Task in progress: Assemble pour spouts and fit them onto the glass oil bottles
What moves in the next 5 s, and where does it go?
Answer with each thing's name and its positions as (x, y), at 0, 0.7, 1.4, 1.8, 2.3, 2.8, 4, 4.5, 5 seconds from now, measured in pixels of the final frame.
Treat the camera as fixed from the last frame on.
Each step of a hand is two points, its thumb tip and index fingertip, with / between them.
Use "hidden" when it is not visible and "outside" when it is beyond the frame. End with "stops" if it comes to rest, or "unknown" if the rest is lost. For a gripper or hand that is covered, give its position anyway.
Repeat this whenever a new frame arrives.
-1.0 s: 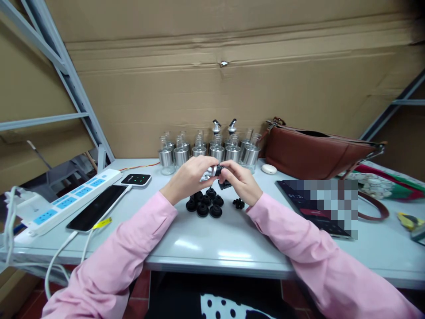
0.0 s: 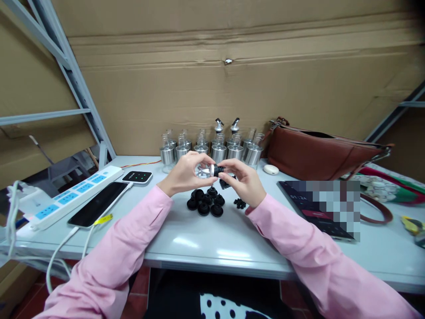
silver pour spout: (209, 170) (208, 170) (208, 169) (209, 169) (209, 169) (203, 163) (195, 173) hidden hidden
black ribbed stopper: (218, 170) (218, 169) (218, 169) (219, 170) (219, 170) (222, 167) (215, 182) (212, 191) (212, 191)
left hand: (215, 178)/(215, 167) (217, 176)/(214, 169) (215, 177)/(214, 167) (215, 176)/(215, 167) (215, 177)/(216, 168) (211, 170)/(208, 162) (201, 182)/(199, 170) (182, 161)/(185, 160) (195, 178)/(187, 169)
right hand: (218, 173)/(217, 168) (220, 175)/(220, 175) (218, 176)/(219, 169) (220, 176)/(221, 168) (220, 173)/(221, 170) (223, 174)/(225, 167) (216, 184)/(215, 179) (218, 182)/(211, 183) (219, 167)/(212, 171)

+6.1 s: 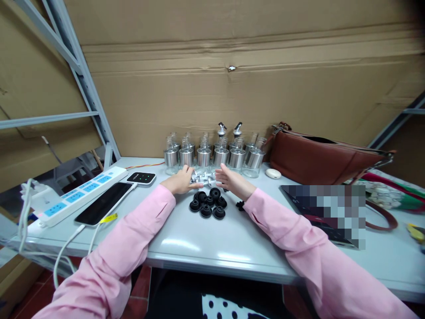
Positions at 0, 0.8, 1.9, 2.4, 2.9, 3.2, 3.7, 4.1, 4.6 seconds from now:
glass oil bottle with steel sleeve: (221, 146) (221, 146) (220, 143) (221, 134) (218, 161) (222, 167) (227, 173) (226, 174) (216, 169)
silver pour spout: (221, 130) (221, 130) (220, 122) (235, 87) (237, 111) (238, 122) (240, 119) (241, 120) (243, 134)
left hand: (203, 184)/(196, 172) (201, 177)/(195, 167) (199, 159)/(202, 147) (213, 160)/(199, 138) (228, 178)/(215, 155) (228, 184)/(218, 164) (238, 195)/(231, 174) (240, 196)/(232, 175) (232, 184)/(220, 162)
right hand: (220, 163)/(213, 169) (245, 151)/(237, 157) (222, 118)/(220, 118) (237, 78)/(232, 80) (209, 109)/(228, 121) (219, 93)/(234, 129) (224, 93)/(238, 124) (245, 81)/(244, 115) (216, 146)/(226, 148)

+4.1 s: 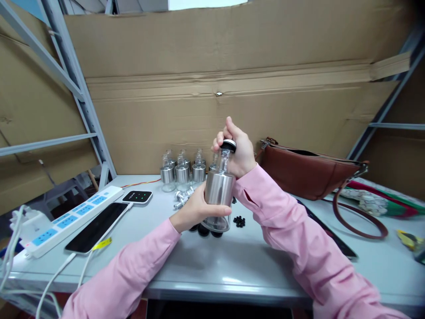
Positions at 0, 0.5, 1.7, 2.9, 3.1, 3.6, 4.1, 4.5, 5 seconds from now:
glass oil bottle with steel sleeve: (219, 192) (210, 187) (217, 165) stops
silver pour spout: (229, 142) (230, 156) (229, 151) (224, 159) (223, 159) (219, 165) (223, 188) (215, 195) (212, 192)
left hand: (234, 212)/(226, 191) (226, 201)/(215, 179) (168, 168)/(165, 162) (167, 168)/(166, 163) (168, 168)/(166, 164) (176, 166)/(167, 157) (228, 206)/(221, 188) (221, 198)/(217, 188) (215, 196)/(213, 192)
right hand: (230, 109)/(232, 136) (209, 166)/(218, 166) (217, 154)/(222, 157) (216, 163)/(219, 165) (216, 162)/(216, 163) (206, 160)/(213, 170) (213, 182)/(219, 192) (219, 183)/(216, 191) (215, 196)/(216, 182)

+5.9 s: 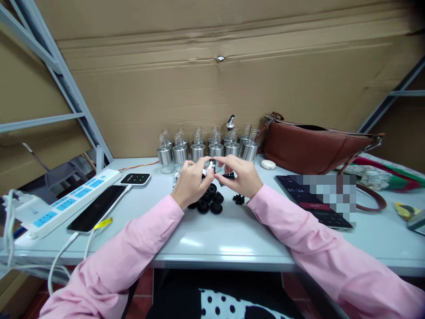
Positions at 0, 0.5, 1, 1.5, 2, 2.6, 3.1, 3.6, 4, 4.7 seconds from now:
black spout lever: (214, 164) (222, 166) (232, 166) (230, 174) (230, 175) hidden hidden hidden hidden hidden
left hand: (212, 169)/(213, 160) (215, 175)/(217, 173) (210, 169)/(210, 170) (214, 170)/(211, 169) (211, 167)/(212, 165) (211, 172)/(212, 175) stops
right hand: (214, 173)/(212, 160) (227, 164)/(220, 166) (230, 168)/(229, 170) (229, 170)/(232, 180) (231, 171)/(228, 176) (217, 168)/(214, 171) (216, 173)/(211, 174) (216, 175)/(213, 178) (216, 174)/(215, 176) (216, 178)/(215, 177)

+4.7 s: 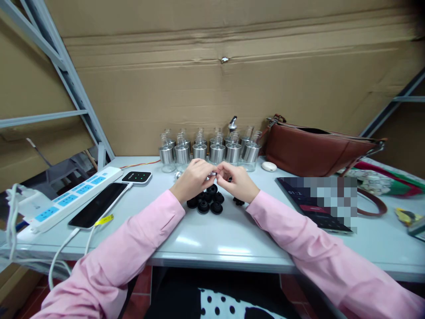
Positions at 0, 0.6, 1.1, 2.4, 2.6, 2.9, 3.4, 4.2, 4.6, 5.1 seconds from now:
small black spout cap: hidden (217, 174) hidden hidden hidden hidden hidden hidden (229, 182) (234, 193)
right hand: (217, 178)/(216, 177) (218, 178)/(218, 180) (218, 177)/(217, 181) (216, 169)/(217, 177) (216, 168)/(220, 179) (216, 167)/(220, 178) (217, 167)/(221, 181) (215, 169)/(220, 179) (227, 184)/(233, 186) (228, 194)/(238, 196)

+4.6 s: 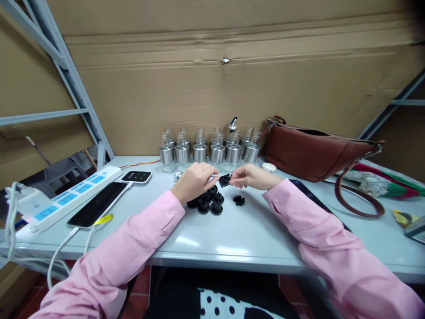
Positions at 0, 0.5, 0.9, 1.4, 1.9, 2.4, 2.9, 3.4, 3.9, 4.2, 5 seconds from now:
silver pour spout: (214, 175) (214, 175) (214, 175) (215, 175) (215, 174) (215, 174) (214, 175) (214, 173) (218, 174) (213, 171) (212, 164)
small black spout cap: (230, 183) (234, 193) (236, 199) (237, 200) (237, 200) (237, 204) (239, 201) hidden hidden hidden hidden
left hand: (219, 177)/(217, 177) (218, 177)/(216, 176) (219, 177)/(217, 176) (218, 177)/(218, 173) (218, 177)/(218, 174) (218, 177)/(218, 174) (219, 176)/(217, 176) (217, 174)/(219, 172) (225, 183)/(224, 169) (224, 181)/(223, 165) (224, 173)/(219, 168)
right hand: (228, 184)/(233, 187) (228, 194)/(238, 197) (232, 202)/(238, 198) (231, 202)/(238, 198) (232, 203)/(240, 200) (232, 205)/(239, 200) (231, 203)/(241, 199) (220, 178)/(219, 184) (220, 178)/(223, 174) (218, 174)/(219, 171) (216, 173)/(227, 170)

